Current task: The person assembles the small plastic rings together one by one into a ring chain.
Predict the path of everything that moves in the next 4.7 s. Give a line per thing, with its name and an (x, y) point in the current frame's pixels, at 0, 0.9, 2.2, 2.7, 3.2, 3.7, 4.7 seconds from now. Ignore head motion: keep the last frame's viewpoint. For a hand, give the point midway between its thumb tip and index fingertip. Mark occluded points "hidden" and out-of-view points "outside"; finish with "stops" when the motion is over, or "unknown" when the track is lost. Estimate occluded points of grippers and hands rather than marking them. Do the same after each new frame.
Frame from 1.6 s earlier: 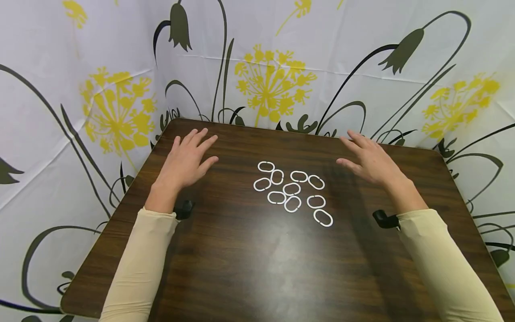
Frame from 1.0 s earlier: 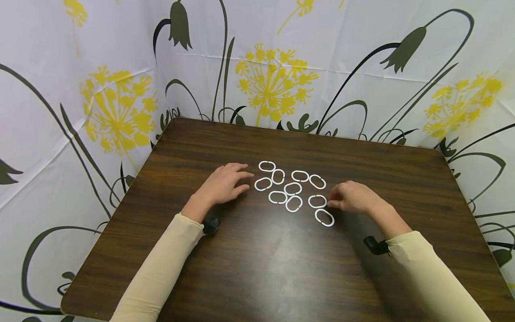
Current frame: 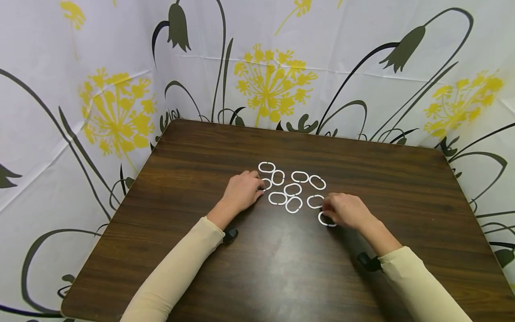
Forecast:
white plastic C-ring: (264, 184) (264, 178) (282, 179) (281, 181) (279, 180) (277, 182) (270, 180)
white plastic C-ring: (327, 218) (318, 200) (289, 177) (287, 178) (292, 169) (281, 171) (277, 169)
left hand: (254, 190) (250, 176) (268, 179) (269, 179) (265, 179) (265, 172) (261, 169)
right hand: (314, 211) (309, 200) (283, 173) (280, 177) (286, 169) (276, 173) (308, 206)

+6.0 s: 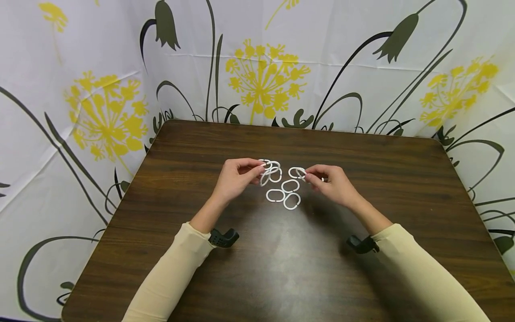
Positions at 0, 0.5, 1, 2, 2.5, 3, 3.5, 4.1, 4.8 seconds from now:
white plastic C-ring: (299, 174) (292, 166) (277, 168) (272, 170) (271, 168) (268, 168) (272, 162) (278, 157) (272, 160)
right hand: (294, 177) (285, 167) (272, 169) (264, 173) (263, 171) (261, 170) (264, 165) (272, 159) (268, 164)

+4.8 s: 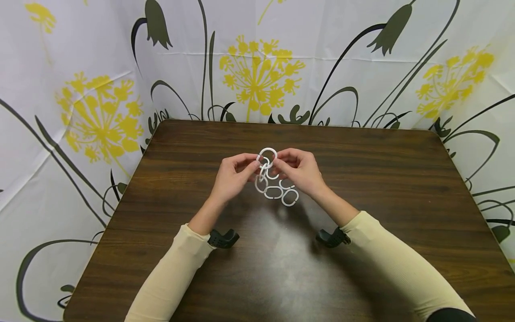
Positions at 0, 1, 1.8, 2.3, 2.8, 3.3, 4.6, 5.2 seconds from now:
white plastic C-ring: (274, 192) (274, 192) (273, 197) (276, 193) (280, 165) (272, 150) (259, 157) (267, 149)
right hand: (264, 161) (266, 187) (263, 190) (266, 188) (273, 164) (266, 151) (251, 161) (261, 150)

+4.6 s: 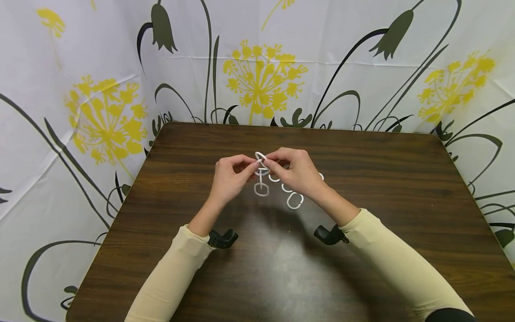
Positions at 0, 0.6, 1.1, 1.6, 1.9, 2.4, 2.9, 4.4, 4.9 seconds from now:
white plastic C-ring: (262, 159) (271, 151) (266, 152) stops
white plastic C-ring: (295, 200) (295, 200) (295, 200) (295, 200) (295, 201) (295, 202) (295, 206) (271, 152) (268, 150)
right hand: (254, 163) (264, 152) (262, 155) (267, 168) (279, 196) (283, 202) (281, 199) (263, 154) (261, 154)

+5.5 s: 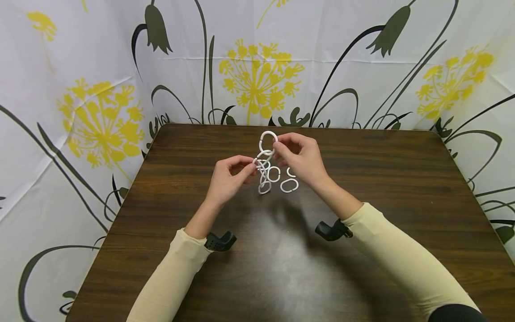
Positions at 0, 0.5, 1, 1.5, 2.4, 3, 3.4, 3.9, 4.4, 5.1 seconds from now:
white plastic C-ring: (263, 159) (261, 162) (259, 166) (260, 166) (257, 168) (257, 168) (258, 169) hidden hidden hidden
white plastic C-ring: (268, 143) (263, 145) (262, 150) (261, 152) (260, 155) (261, 154) (261, 155) (262, 155) (263, 156) (262, 163)
white plastic C-ring: (289, 185) (289, 185) (289, 185) (288, 186) (290, 192) (283, 152) (275, 149) (264, 154) (260, 154) (265, 147)
left hand: (246, 164) (245, 152) (244, 152) (244, 154) (243, 156) (243, 155) (244, 155) (246, 157) (247, 158) (248, 164)
right hand: (263, 145) (260, 148) (260, 156) (277, 183) (279, 185) (275, 152) (270, 148) (256, 156) (252, 158) (262, 148)

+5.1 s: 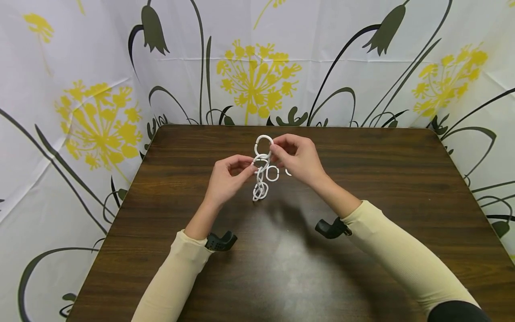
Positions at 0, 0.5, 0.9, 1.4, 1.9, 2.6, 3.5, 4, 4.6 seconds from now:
white plastic C-ring: (264, 147) (262, 149) (261, 153) (261, 154) (263, 156) (263, 155) (261, 155) (260, 155) (262, 159)
white plastic C-ring: hidden hidden hidden (310, 174) (311, 170) (296, 152) (261, 153) (258, 151) (266, 142)
right hand: (260, 148) (259, 152) (269, 158) (296, 176) (299, 173) (288, 153) (255, 156) (254, 155) (261, 144)

